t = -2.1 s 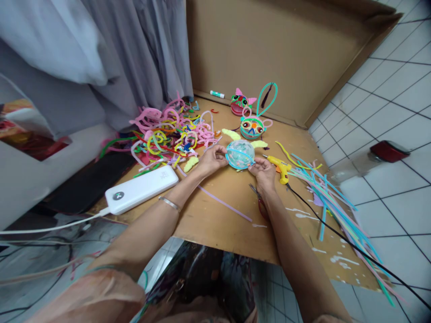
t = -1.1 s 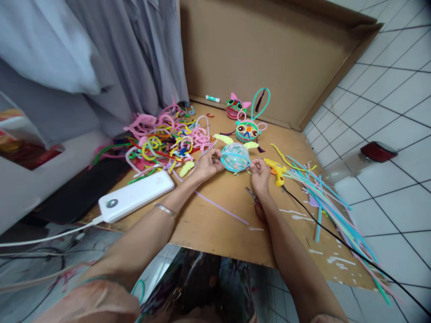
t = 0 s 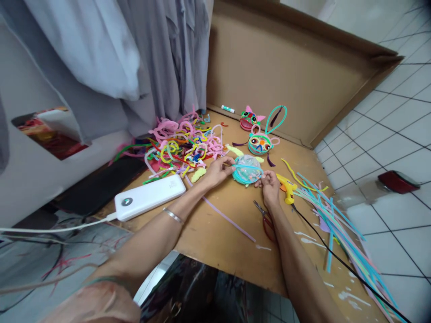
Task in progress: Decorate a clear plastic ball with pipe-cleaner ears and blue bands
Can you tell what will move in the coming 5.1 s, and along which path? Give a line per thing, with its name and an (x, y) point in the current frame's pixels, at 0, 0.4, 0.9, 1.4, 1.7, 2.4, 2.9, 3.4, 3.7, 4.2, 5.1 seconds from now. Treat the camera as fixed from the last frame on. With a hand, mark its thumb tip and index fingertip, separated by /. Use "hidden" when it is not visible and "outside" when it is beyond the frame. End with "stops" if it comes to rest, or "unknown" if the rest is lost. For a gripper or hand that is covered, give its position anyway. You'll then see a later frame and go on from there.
light blue pipe cleaner: (246, 167) (247, 168) (246, 172) (245, 171) (244, 171) (241, 171) (244, 174) (247, 174) (247, 176) (244, 175) (245, 173)
left hand: (236, 169)/(234, 166) (234, 170)/(233, 167) (234, 169)/(231, 168) (232, 168)/(229, 169) (234, 168)/(228, 168) (232, 168)/(224, 165) (234, 169)/(228, 168) stops
right hand: (261, 173)/(263, 176) (260, 174)/(261, 175) (259, 178)/(260, 178) (258, 177)/(258, 181) (257, 177)/(257, 181) (254, 179)/(255, 181) (256, 180)/(258, 182) stops

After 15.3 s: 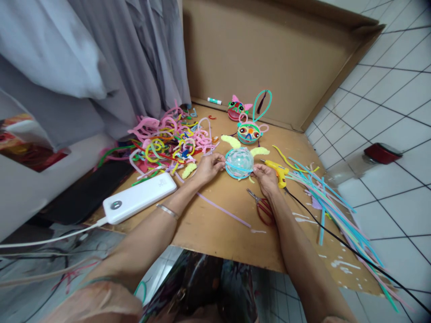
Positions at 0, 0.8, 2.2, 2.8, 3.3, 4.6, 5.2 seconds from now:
light blue pipe cleaner: (239, 173) (246, 184) (240, 163) (238, 163) (239, 162) (238, 163) (236, 168)

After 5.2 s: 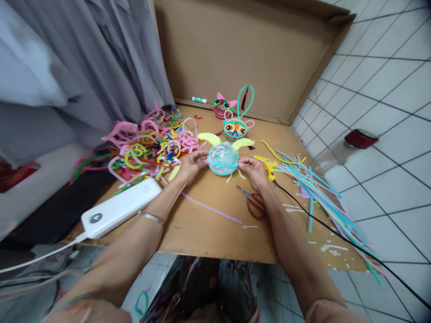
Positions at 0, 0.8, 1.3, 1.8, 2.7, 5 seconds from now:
left hand: (213, 162)/(209, 155) (214, 163)/(209, 155) (213, 163)/(210, 157) (211, 155)/(211, 151) (222, 174)/(213, 150) unknown
right hand: (236, 164)/(239, 163) (235, 166)/(239, 163) (231, 169)/(237, 167) (227, 172)/(235, 168) (223, 171)/(232, 168) (264, 164)/(273, 167)

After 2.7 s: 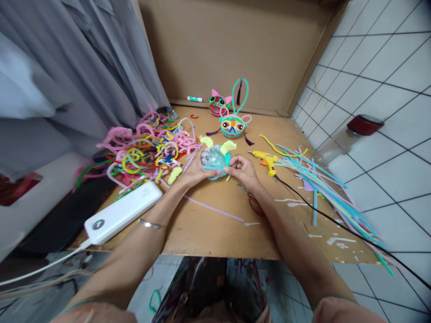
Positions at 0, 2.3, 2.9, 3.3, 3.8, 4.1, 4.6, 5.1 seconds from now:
clear plastic ball with yellow ears: (215, 161) hidden (210, 153) (209, 152) (209, 151) (208, 150) (205, 149) (205, 146)
light blue pipe cleaner: (215, 168) hidden (206, 158) stops
yellow hot glue gun: (269, 161) (268, 156) (255, 143) (250, 145) stops
right hand: (221, 170)/(231, 166) (264, 159)/(274, 162) (250, 152)/(258, 149) (245, 154)/(252, 151) (245, 156)/(251, 154) (246, 156)/(251, 154) stops

